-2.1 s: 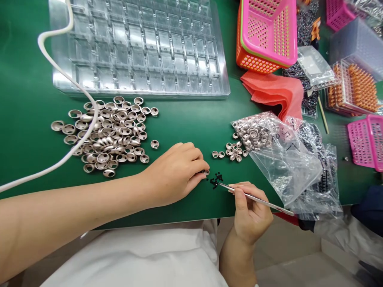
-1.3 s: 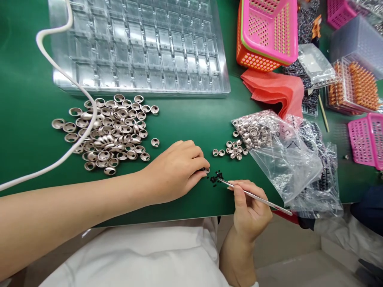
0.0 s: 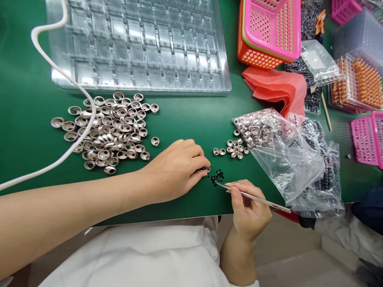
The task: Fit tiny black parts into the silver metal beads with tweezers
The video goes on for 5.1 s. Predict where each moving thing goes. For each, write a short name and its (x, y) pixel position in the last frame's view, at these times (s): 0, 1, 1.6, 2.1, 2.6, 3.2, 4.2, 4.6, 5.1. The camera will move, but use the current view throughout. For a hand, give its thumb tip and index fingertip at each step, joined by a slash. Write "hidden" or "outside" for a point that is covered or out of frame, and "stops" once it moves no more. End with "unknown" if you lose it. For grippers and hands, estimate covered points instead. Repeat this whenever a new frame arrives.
metal tweezers: (253, 198) (253, 197) (258, 199) (247, 188) (246, 187) (244, 187) (239, 195) (254, 193) (252, 181)
tiny black part: hidden hidden (217, 181) (208, 170) (208, 169) (208, 169) hidden hidden hidden
right hand: (233, 188)/(234, 189) (232, 187)/(233, 187) (237, 188)/(240, 188) (225, 179)/(226, 176) (224, 179)/(226, 176) (222, 179)/(224, 175) (218, 182)/(220, 178) (236, 182)/(235, 176) (246, 180)/(296, 167)

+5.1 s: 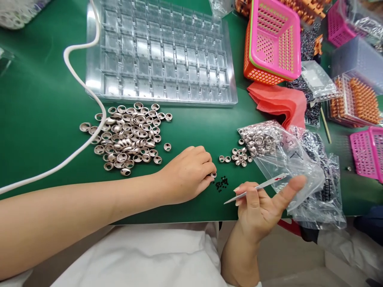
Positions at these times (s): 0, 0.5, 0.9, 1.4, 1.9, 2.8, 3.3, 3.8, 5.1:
metal tweezers: (256, 188) (285, 210) (255, 193) (249, 196) (247, 198) (246, 197) (248, 197) (245, 197) (250, 185)
right hand: (250, 187)/(297, 177) (271, 201)/(258, 181) (232, 183)/(235, 176) (224, 183)/(227, 180) (223, 183)/(225, 181) (222, 182)/(223, 180) (224, 182)/(227, 181) (223, 181)/(223, 180) (226, 177)/(226, 177)

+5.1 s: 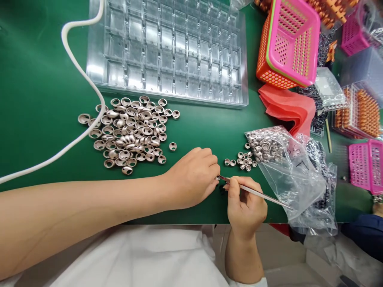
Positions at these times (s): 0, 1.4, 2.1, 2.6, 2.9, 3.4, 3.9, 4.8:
metal tweezers: (256, 193) (253, 198) (253, 196) (252, 200) (250, 205) (251, 207) (254, 201) (251, 201)

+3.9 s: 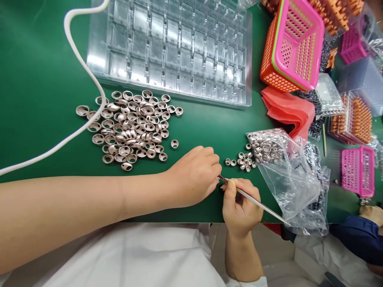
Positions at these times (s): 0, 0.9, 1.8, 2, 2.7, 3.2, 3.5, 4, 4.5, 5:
metal tweezers: (254, 201) (251, 201) (253, 197) (252, 196) (252, 197) (250, 202) (245, 206) (283, 207) (274, 198) (270, 193)
left hand: (218, 177)/(213, 178) (218, 176)/(213, 179) (218, 176)/(213, 178) (218, 176)/(214, 178) (218, 176)/(213, 178) (217, 176)/(213, 179) (216, 175)/(213, 179) (217, 177)/(216, 178) (216, 178)/(217, 178) (201, 173)/(198, 177)
right hand: (228, 182)/(232, 183) (225, 180)/(226, 181) (227, 182)/(230, 182) (226, 182)/(229, 182) (225, 182)/(229, 181) (223, 181)/(224, 182) (220, 181)/(220, 182) (252, 187)/(252, 188) (255, 186)/(249, 183) (252, 184)/(257, 176)

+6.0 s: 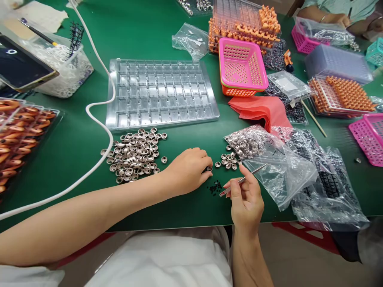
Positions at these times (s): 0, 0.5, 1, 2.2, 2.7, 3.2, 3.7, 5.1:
metal tweezers: (244, 179) (241, 181) (240, 184) (248, 196) stops
silver metal bead: (209, 169) (204, 181) (204, 183) stops
left hand: (209, 173)/(209, 170) (202, 189)/(206, 179) (202, 184)/(205, 184) stops
right hand: (233, 183)/(240, 167) (235, 184)/(239, 167) (242, 184)/(241, 174) (232, 192)/(233, 187) stops

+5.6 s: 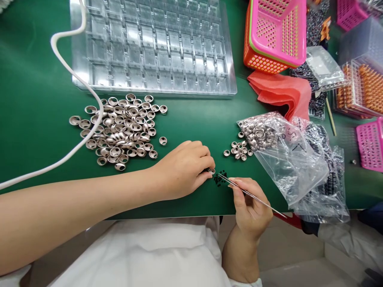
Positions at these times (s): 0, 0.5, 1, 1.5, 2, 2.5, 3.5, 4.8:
metal tweezers: (252, 196) (251, 195) (251, 196) (251, 196) (253, 196) (253, 200) (242, 199) (243, 198)
right hand: (234, 188)/(236, 184) (234, 188)/(236, 185) (234, 189)/(236, 185) (234, 188)/(235, 185) (234, 188)/(237, 185) (233, 188)/(236, 185) (225, 188)/(227, 183) (226, 187)/(229, 182)

